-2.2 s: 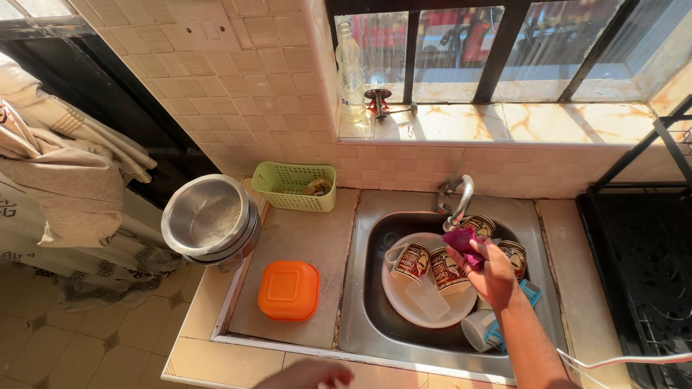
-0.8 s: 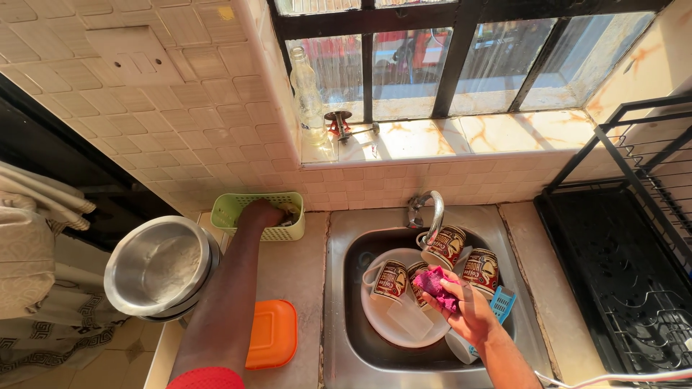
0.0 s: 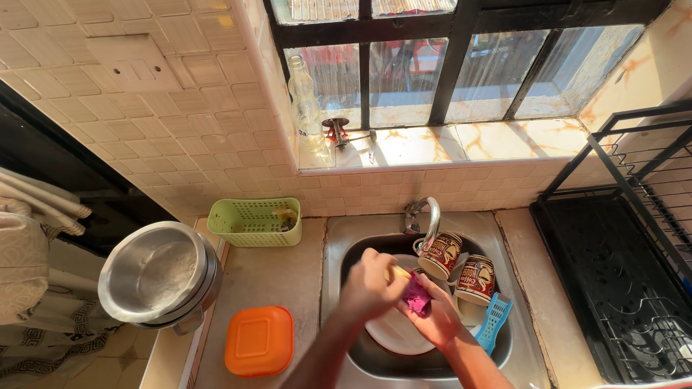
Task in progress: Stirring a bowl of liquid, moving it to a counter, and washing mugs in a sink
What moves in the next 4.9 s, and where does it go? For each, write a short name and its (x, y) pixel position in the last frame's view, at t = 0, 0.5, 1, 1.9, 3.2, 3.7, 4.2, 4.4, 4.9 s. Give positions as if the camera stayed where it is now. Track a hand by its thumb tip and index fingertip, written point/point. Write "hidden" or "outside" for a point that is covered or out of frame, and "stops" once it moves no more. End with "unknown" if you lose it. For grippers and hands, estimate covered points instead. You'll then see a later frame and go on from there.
purple dishcloth: (416, 294) (423, 284) (426, 270) hidden (407, 247) (408, 247) (416, 267) (421, 266) (420, 262)
yellow soap bar: (400, 273) (432, 287) (429, 265) hidden hidden hidden hidden hidden hidden
left hand: (403, 278)/(396, 265) (410, 237)/(402, 235) (409, 219)/(412, 226) (404, 253)/(410, 245) (407, 248)/(413, 249) (405, 245)/(414, 243) (408, 259)/(411, 260) (410, 254)/(409, 252) (401, 247)/(406, 239)
right hand: (421, 276)/(407, 270) (437, 270)/(426, 265) (435, 251)/(425, 249) (414, 253)/(406, 250) (410, 262)/(407, 246) (408, 251)/(412, 235) (400, 276)/(405, 243) (416, 266)/(408, 249) (412, 257)/(412, 240)

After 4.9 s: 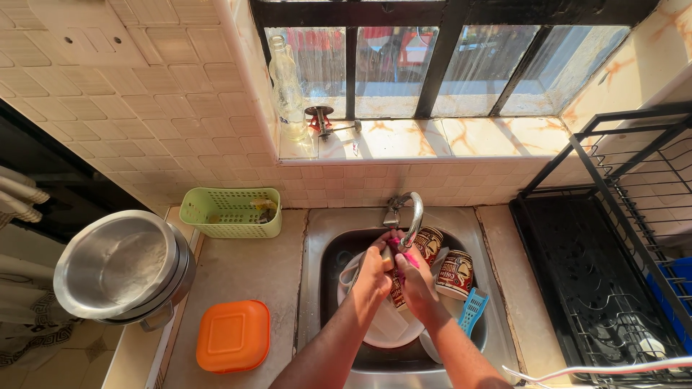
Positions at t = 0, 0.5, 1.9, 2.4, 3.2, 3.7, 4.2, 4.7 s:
purple dishcloth: (404, 257) (393, 247) hidden (394, 245) (399, 241) (396, 267) (414, 261) (405, 265)
left hand: (385, 241)/(390, 233) (397, 252)/(400, 242) (396, 251)/(408, 241) (390, 247)/(399, 236) (400, 260)/(410, 248) (386, 247)/(394, 237) (369, 239)/(378, 229) (402, 259)/(415, 242)
right hand: (396, 252)/(397, 234) (386, 244)/(385, 244) (401, 255)/(394, 251) (400, 253)/(397, 247) (404, 251)/(401, 234) (417, 239)/(402, 238) (434, 245)/(412, 240) (409, 259)/(395, 249)

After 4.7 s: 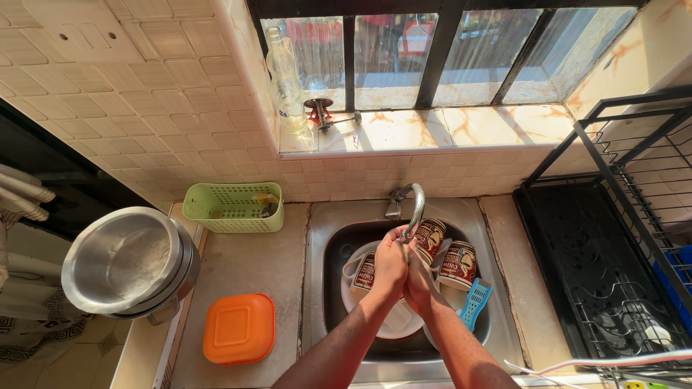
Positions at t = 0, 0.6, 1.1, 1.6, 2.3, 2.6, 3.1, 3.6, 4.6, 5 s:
purple dishcloth: (407, 253) (396, 259) (397, 241) (411, 253) (384, 266) (403, 250) (408, 256) (405, 256) (419, 255) (420, 267)
yellow soap bar: (377, 242) (378, 245) (378, 247) (379, 249) (354, 252) (289, 232) (220, 196) hidden hidden hidden
red and brown coffee mug: (364, 273) (364, 273) (364, 273) (364, 273) (364, 273) (364, 273) (364, 273) (364, 273) (378, 266) (384, 268)
left hand: (405, 247)/(417, 230) (375, 239)/(375, 230) (390, 241)/(398, 228) (375, 236)/(381, 231) (345, 243)/(350, 241) (282, 225)/(284, 222) (205, 207)/(202, 202) (321, 258)/(328, 250) (382, 275)/(370, 254) (387, 276)/(374, 250)
right hand: (411, 247)/(398, 238) (409, 249)/(400, 237) (410, 239)/(392, 242) (425, 232)/(406, 230) (404, 241)/(379, 242) (418, 236)/(402, 234) (412, 257)/(409, 251) (410, 246)/(406, 240) (428, 242)/(419, 239) (428, 253)/(419, 250)

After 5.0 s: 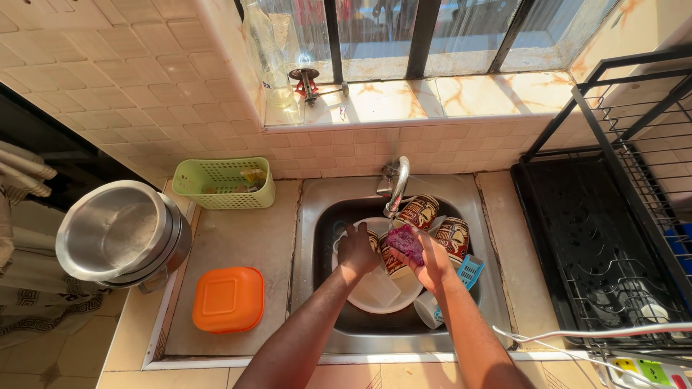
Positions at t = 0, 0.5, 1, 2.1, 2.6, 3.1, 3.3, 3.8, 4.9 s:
purple dishcloth: (407, 244) (397, 242) (420, 245) (417, 261) (398, 260) (412, 294) (428, 295) (439, 302) (395, 249)
red and brown coffee mug: (369, 244) (369, 238) (378, 228) (380, 222) (368, 239) (391, 270) (401, 276) (412, 287) (372, 236)
left hand: (376, 254)/(364, 228) (378, 253)/(366, 229) (381, 225)/(372, 206) (372, 206)/(370, 205) (361, 226)/(347, 229) (380, 200)/(371, 213) (386, 192)/(382, 203) (395, 186)/(379, 189) (356, 213)/(358, 223)
right hand: (414, 230)/(407, 227) (409, 226)/(400, 225) (432, 230)/(424, 230) (426, 255)/(428, 247) (390, 252)/(393, 242) (405, 274)/(408, 266) (414, 280)/(416, 273) (423, 288)/(418, 280) (371, 246)/(370, 236)

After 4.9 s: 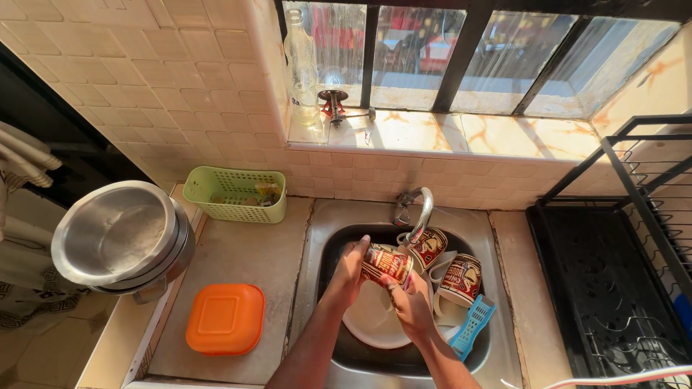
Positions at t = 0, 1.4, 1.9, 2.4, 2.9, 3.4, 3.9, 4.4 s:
red and brown coffee mug: (386, 266) (366, 262) (371, 261) stops
left hand: (368, 239)/(369, 249) (352, 232)/(356, 234) (359, 231)/(365, 235) (363, 226)/(369, 232) (370, 235)/(368, 228) (365, 233)/(363, 223) (369, 234)/(366, 225) (360, 234)/(362, 232)
right hand: (384, 276)/(382, 264) (354, 278)/(347, 263) (366, 271)/(356, 255) (360, 264)/(363, 260) (366, 270)/(361, 273) (379, 254)/(375, 253) (369, 250)/(369, 270) (357, 256)/(362, 277)

